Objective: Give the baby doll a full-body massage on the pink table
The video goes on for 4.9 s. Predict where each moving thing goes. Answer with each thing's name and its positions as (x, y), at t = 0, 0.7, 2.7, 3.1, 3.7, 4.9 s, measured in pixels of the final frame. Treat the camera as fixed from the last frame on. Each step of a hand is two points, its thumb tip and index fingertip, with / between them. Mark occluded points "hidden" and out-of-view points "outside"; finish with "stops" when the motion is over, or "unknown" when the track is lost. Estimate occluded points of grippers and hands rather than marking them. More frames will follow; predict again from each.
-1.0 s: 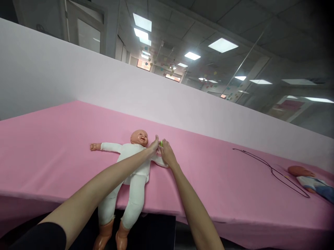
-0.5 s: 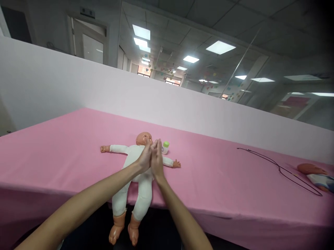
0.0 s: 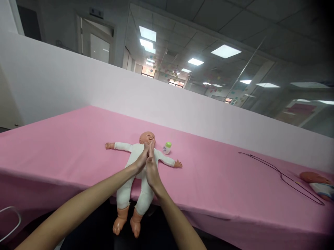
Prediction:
left hand: (148, 142)/(157, 140) (134, 150)/(130, 143) (123, 135)/(122, 136) (119, 135)/(117, 136) (135, 138)/(132, 142) (130, 142)/(129, 141)
right hand: (150, 154)/(149, 141) (160, 158)/(166, 154) (166, 147)/(167, 149) (171, 151)/(173, 151) (156, 144)/(157, 151) (158, 149)/(157, 149)

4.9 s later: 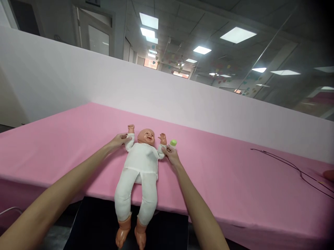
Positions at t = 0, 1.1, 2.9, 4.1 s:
right hand: (162, 149)/(161, 148) (161, 152)/(161, 149) (160, 146)/(162, 150) (178, 158)/(180, 163)

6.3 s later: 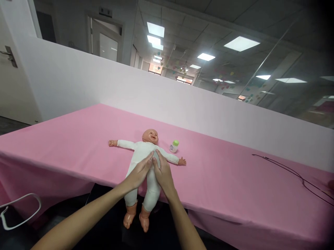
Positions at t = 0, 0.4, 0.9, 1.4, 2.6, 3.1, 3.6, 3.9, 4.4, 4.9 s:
left hand: (151, 159)/(156, 153) (153, 153)/(150, 146) (145, 164)/(142, 153) (148, 150)/(142, 142) (145, 162)/(142, 152) (149, 150)/(143, 142) (152, 164)/(152, 153) (149, 150)/(145, 142) (121, 231)/(128, 215) (118, 203)/(127, 196)
right hand: (154, 158)/(155, 148) (148, 154)/(150, 146) (150, 164)/(153, 155) (153, 151)/(158, 147) (152, 164)/(155, 156) (153, 151)/(157, 147) (148, 163)/(150, 153) (154, 151)/(156, 146) (181, 158)/(182, 162) (183, 151)/(183, 153)

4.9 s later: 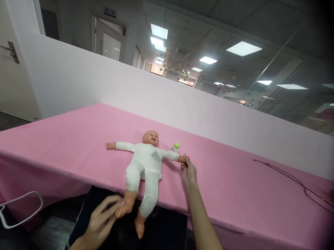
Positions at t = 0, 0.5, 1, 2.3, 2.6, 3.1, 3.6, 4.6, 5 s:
left hand: (117, 208)/(126, 201) (131, 164)/(133, 164) (119, 184)/(123, 181) (133, 167)/(137, 162) (107, 213)/(112, 206) (138, 158)/(139, 157) (109, 201)/(114, 194) (113, 225)/(119, 221) (115, 149)/(113, 143)
right hand: (184, 155)/(184, 157) (171, 147)/(170, 151) (175, 147)/(173, 149) (171, 150)/(169, 154) (182, 154)/(183, 160) (159, 152)/(159, 156) (182, 150)/(181, 155) (185, 162)/(187, 162) (152, 227)/(142, 213)

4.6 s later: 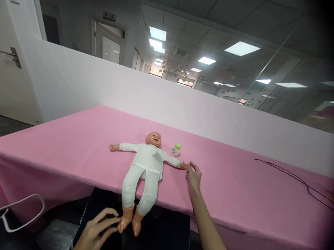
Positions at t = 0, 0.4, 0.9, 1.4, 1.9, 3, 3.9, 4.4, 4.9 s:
left hand: (116, 227)/(122, 223) (116, 151)/(114, 145) (122, 144)/(118, 145) (147, 149)/(147, 147) (124, 139)/(121, 140) (137, 139)/(134, 138) (136, 139)/(133, 136) (136, 140)/(133, 138) (148, 149)/(147, 146)
right hand: (187, 162)/(188, 163) (155, 229)/(145, 214) (168, 236)/(164, 216) (157, 168)/(156, 162) (157, 248)/(159, 226) (162, 193)/(162, 183) (164, 189)/(163, 178) (157, 209)/(157, 195) (156, 177)/(156, 168)

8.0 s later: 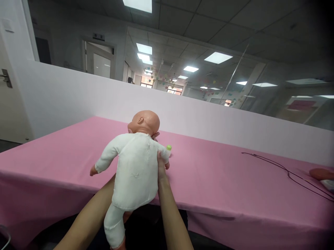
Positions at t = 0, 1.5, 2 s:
baby doll with white cloth body: (137, 174) (142, 168) (142, 169)
right hand: (158, 149)/(150, 147) (153, 152)/(153, 150) (155, 154)/(151, 157)

